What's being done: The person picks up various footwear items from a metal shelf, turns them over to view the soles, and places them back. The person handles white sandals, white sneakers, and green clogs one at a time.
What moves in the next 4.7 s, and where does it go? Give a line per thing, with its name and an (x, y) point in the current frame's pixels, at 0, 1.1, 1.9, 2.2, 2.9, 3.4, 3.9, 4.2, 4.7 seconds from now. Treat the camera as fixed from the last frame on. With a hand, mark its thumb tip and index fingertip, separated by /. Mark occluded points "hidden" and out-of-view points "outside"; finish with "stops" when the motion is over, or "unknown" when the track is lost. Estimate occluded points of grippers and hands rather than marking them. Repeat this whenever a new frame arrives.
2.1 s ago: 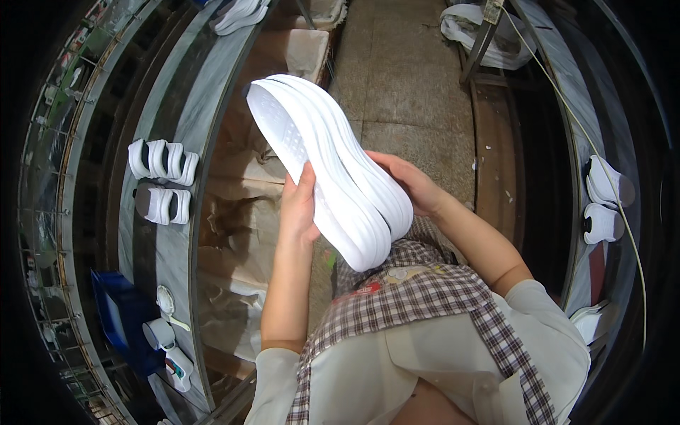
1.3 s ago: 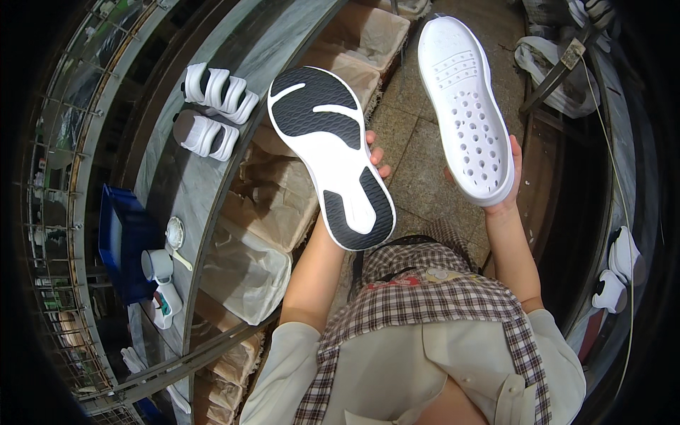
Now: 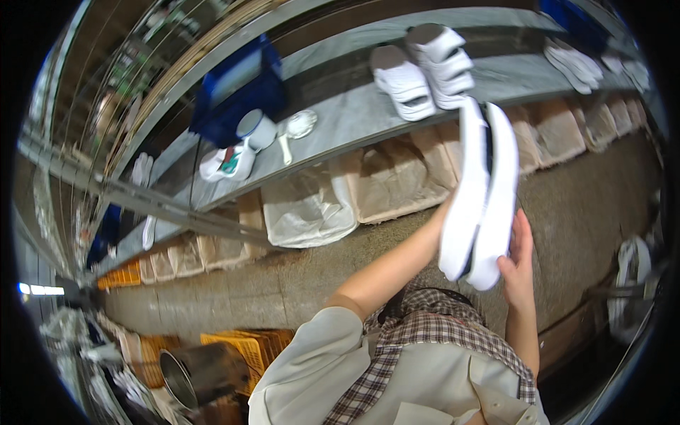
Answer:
pair of white soles with black tread: (479, 193) (383, 54) (399, 36) (399, 36) hidden hidden hidden hidden hidden
pair of white perforated soles: (436, 44) (436, 44) (436, 44) (439, 45) (447, 31) (521, 69) (561, 310) (544, 362) (513, 414)
left hand: (481, 185)/(498, 192) (366, 57)/(376, 61) (389, 43)/(374, 24) (439, 63)/(441, 34) (454, 40)/(449, 8) (484, 104)/(495, 81) (498, 306)/(522, 331) (487, 350)/(507, 378) (479, 377)/(484, 406)
right hand: (500, 254)/(518, 211) (476, 244)/(470, 241) (469, 237)/(465, 234) (462, 232)/(459, 229) (474, 259)/(470, 256) (510, 244)/(518, 240) (542, 323)/(546, 315) (527, 371)/(528, 360) (499, 409)/(497, 413)

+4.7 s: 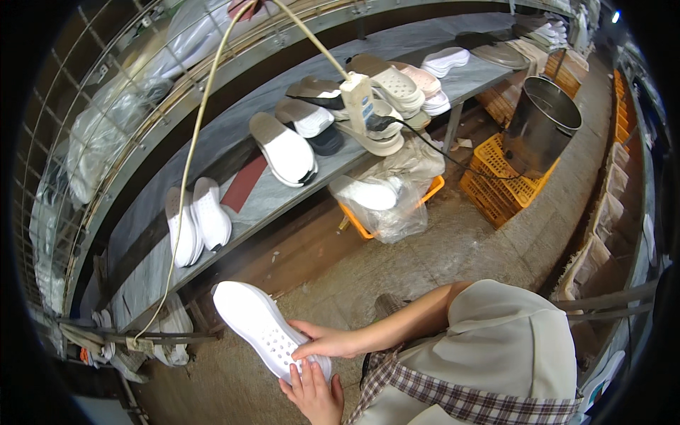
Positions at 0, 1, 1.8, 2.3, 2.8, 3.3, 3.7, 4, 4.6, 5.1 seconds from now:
pair of white perforated soles: (268, 331) (265, 322) (260, 342) (274, 381) (299, 391) (338, 326) (356, 291) (350, 293) (360, 277) (360, 278)
pale pink soles: (419, 79) (419, 79) (419, 79) (419, 79) (419, 79) (419, 79) (419, 53) (442, 35) (387, 66) (382, 72)
left hand: (336, 379)/(314, 361) (320, 380)/(286, 371) (328, 399)/(298, 393) (292, 412)/(291, 391) outside/(321, 396) (382, 348)/(356, 335) (394, 302)/(376, 293) (382, 304)/(371, 291) (392, 274)/(385, 269) (392, 277)/(385, 272)
right hand: (294, 356)/(286, 325) (290, 343)/(274, 315) (292, 363)/(273, 329) (296, 385)/(281, 366) (371, 316)/(363, 313) (434, 116)/(441, 92) (433, 68)/(433, 64) (454, 50)/(453, 47) (402, 88)/(403, 77) (430, 104)/(428, 90)

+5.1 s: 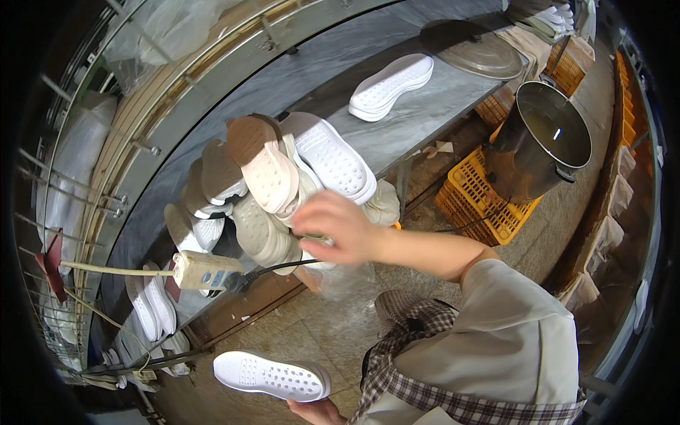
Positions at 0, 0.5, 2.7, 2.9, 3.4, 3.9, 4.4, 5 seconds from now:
pair of white perforated soles: (271, 377) (272, 407) outside outside hidden hidden hidden hidden
left hand: (287, 393)/(289, 379) (292, 424)/(288, 407) outside outside outside outside outside outside
right hand: (304, 247)/(298, 229) (334, 404)/(297, 394) outside outside unknown

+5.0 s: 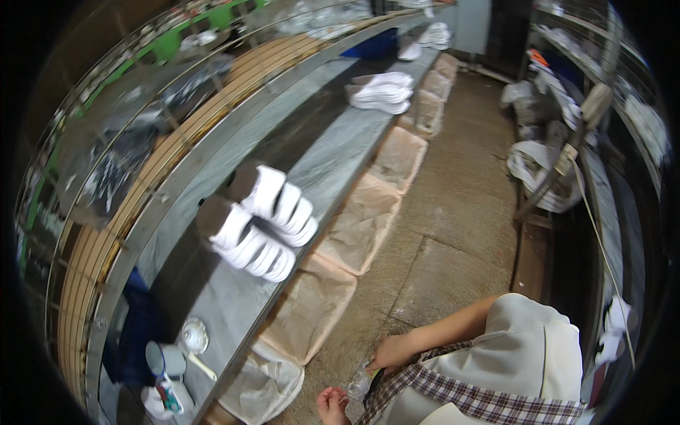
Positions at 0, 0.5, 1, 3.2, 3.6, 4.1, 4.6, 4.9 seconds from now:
left hand: (334, 394)/(330, 387) outside outside unknown
right hand: (387, 374)/(378, 368) outside outside unknown

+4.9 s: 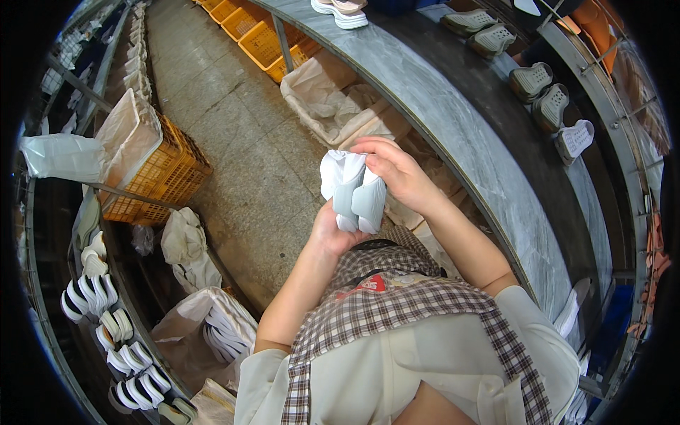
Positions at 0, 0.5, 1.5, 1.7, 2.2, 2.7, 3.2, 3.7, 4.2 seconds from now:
pair of white soles with grey tread: (354, 190) (340, 180) (323, 136) (322, 138) (329, 131) (330, 167) (329, 155) (275, 177) (281, 174)
left hand: (345, 186)/(368, 183) (316, 172)/(348, 164) (317, 174)/(315, 144) (317, 174)/(314, 146) (318, 161)/(304, 138) (312, 156)/(302, 136) (324, 165)/(317, 139) (259, 167)/(296, 139) (279, 156)/(307, 135)
right hand: (370, 160)/(355, 153) (394, 131)/(374, 131) (359, 196)/(356, 139) (361, 198)/(356, 137) (359, 195)/(359, 128) (381, 157)/(358, 142) (372, 200)/(364, 146) (445, 130)/(396, 117) (416, 161)/(384, 127)

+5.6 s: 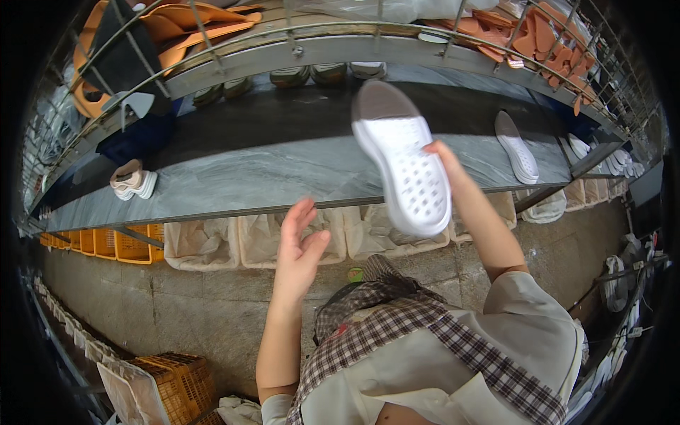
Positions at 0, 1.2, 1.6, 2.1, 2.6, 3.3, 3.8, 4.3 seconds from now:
pair of white soles with grey tread: (403, 159) (425, 163) stops
pair of white soles with grey tread: (368, 70) hidden (362, 84) (203, 299) (226, 317) (229, 315) (208, 317) (191, 310)
left hand: (325, 233)/(305, 200) (297, 269)/(293, 263) (282, 269)/(276, 258) (205, 299)/(201, 296) (229, 317)/(233, 301) (230, 316)/(236, 296) (203, 325)/(200, 302) (209, 332)/(197, 307)
right hand: (426, 149)/(399, 151) (391, 56)/(386, 60) (420, 100)/(411, 96) (256, 313)/(228, 263) (202, 300)/(198, 297) (211, 302)/(204, 295) (207, 291)/(200, 291) (222, 341)/(201, 293)

